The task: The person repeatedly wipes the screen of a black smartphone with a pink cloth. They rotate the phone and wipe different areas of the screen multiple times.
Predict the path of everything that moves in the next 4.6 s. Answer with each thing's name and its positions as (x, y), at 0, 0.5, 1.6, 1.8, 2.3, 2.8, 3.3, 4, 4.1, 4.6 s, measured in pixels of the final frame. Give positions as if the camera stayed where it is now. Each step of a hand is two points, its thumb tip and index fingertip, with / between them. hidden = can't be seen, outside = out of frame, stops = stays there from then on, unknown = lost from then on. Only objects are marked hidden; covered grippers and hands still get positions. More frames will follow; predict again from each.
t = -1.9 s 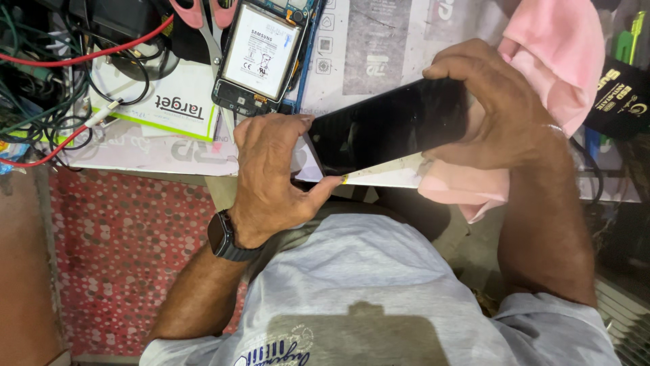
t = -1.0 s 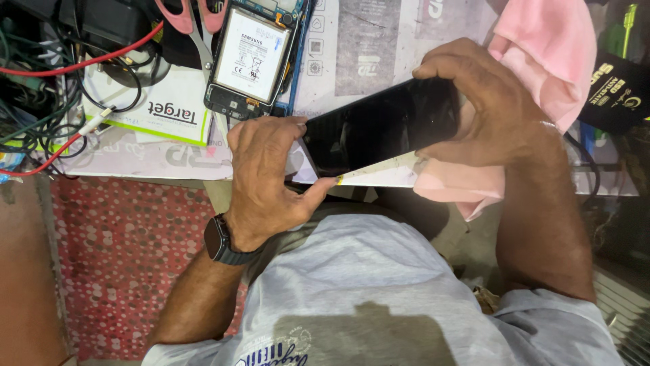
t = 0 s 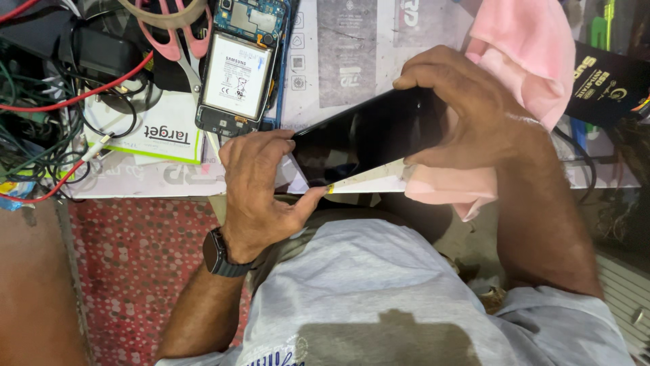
black smartphone screen glass: (368, 136) (366, 136) (371, 138) (371, 137) (362, 139) (358, 140) stops
left hand: (324, 188)/(290, 143) (322, 189)/(289, 143) (324, 190)/(290, 144) (325, 189)/(291, 142) (323, 193)/(289, 137) (319, 194)/(288, 141) (306, 205)/(265, 155) (274, 215)/(268, 161) (273, 214)/(268, 161) (262, 213)/(271, 165)
right hand: (408, 151)/(401, 83) (410, 158)/(402, 85) (414, 160)/(406, 86) (413, 159)/(406, 87) (411, 154)/(395, 91) (403, 166)/(385, 90) (397, 162)/(372, 97) stops

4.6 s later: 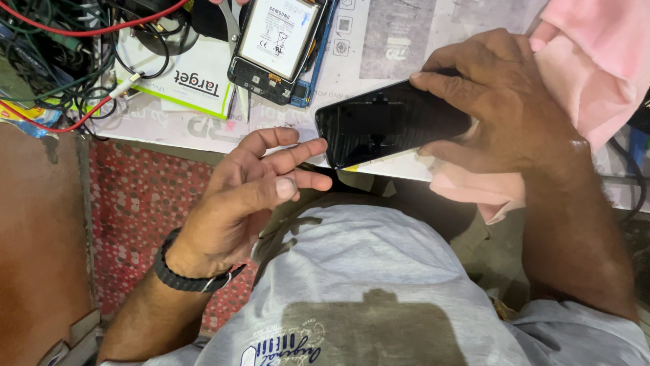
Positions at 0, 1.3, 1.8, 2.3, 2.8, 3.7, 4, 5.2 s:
left hand: (285, 186)/(299, 137) (269, 182)/(296, 136) (269, 182)/(297, 140) (273, 178)/(301, 139) (267, 172)/(302, 140) (319, 193)/(312, 138) (316, 192)/(306, 134) (310, 194)/(305, 140)

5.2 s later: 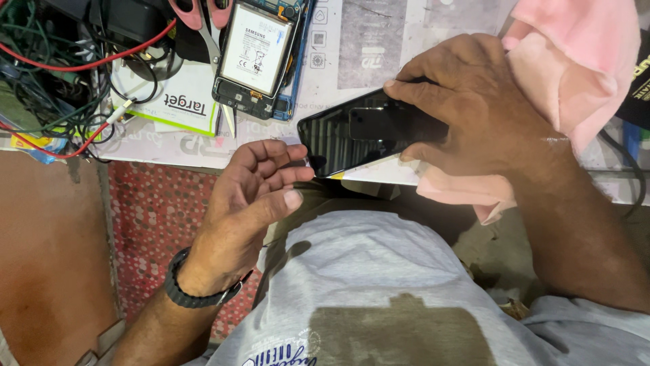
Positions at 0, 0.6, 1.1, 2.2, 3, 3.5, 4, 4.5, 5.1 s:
black smartphone screen glass: (374, 130) (377, 128) (381, 128) (375, 132) (377, 126) (380, 124) (381, 122) (382, 122) (386, 125)
left hand: (292, 199)/(289, 147) (281, 200)/(289, 152) (277, 180)/(291, 144) (345, 184)/(307, 107) (341, 178)/(316, 109) (342, 175)/(315, 105) (342, 175)/(319, 104) (342, 173)/(319, 106) (345, 174)/(320, 113)
right hand: (414, 157)/(393, 93) (416, 157)/(395, 93) (417, 158)/(396, 92) (413, 168)/(410, 77) (417, 152)/(450, 22) (434, 153)/(448, 57) (440, 157)/(454, 61) (440, 155)/(462, 54) (441, 155)/(468, 49)

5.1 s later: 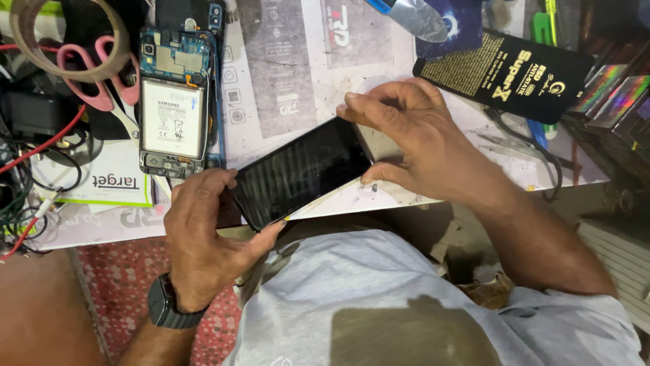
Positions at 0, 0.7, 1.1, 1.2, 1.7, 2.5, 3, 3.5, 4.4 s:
right hand: (362, 189)/(349, 96) (365, 187)/(351, 95) (364, 187)/(355, 93) (363, 187)/(355, 92) (363, 185)/(354, 89) (363, 188)/(354, 123) (363, 189)/(359, 133) (363, 196)/(351, 147) (359, 195)/(342, 147)

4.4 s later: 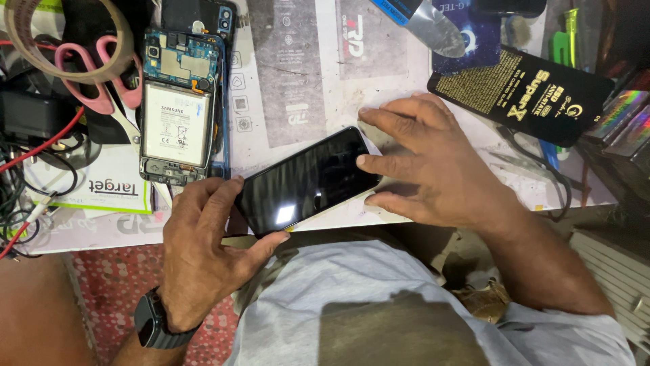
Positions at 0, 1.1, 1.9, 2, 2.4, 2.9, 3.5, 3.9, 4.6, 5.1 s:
left hand: (281, 239)/(239, 181) (280, 242)/(237, 181) (274, 240)/(229, 179) (273, 241)/(230, 179) (281, 240)/(240, 179) (280, 240)/(236, 179) (281, 240)/(236, 179) (280, 240)/(232, 179) (275, 249)/(231, 187) (275, 251)/(259, 210)
right hand: (368, 210)/(355, 162) (363, 228)/(354, 168) (372, 226)/(367, 168) (369, 228)/(364, 168) (369, 236)/(365, 169) (363, 235)/(360, 172) (371, 233)/(364, 170) (372, 233)/(366, 168) (374, 229)/(370, 169) (371, 228)/(367, 167)

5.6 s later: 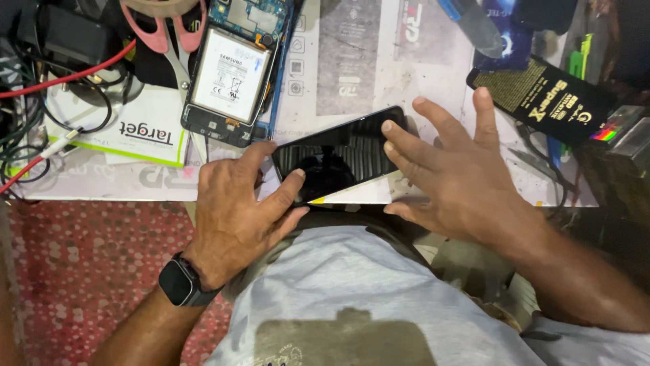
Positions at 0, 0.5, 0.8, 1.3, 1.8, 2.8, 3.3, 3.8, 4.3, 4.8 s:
black smartphone screen glass: (341, 156) (341, 155) (343, 155) (344, 155) (347, 154) (349, 155) (350, 154) (348, 155) (354, 154) (356, 151)
left hand: (301, 214)/(301, 175) (301, 210)/(292, 169) (304, 208)/(276, 161) (308, 208)/(275, 164) (309, 206)/(276, 162) (309, 208)/(279, 162) (310, 209)/(281, 162) (311, 207)/(278, 164) (307, 208)/(283, 164) (300, 202)/(284, 162)
right hand: (393, 211)/(395, 151) (392, 211)/(395, 151) (392, 209)/(397, 152) (389, 215)/(398, 155) (387, 217)/(395, 157) (376, 225)/(377, 158) (359, 235)/(360, 163) (342, 245)/(345, 166) (312, 262)/(306, 182) (308, 262)/(299, 184)

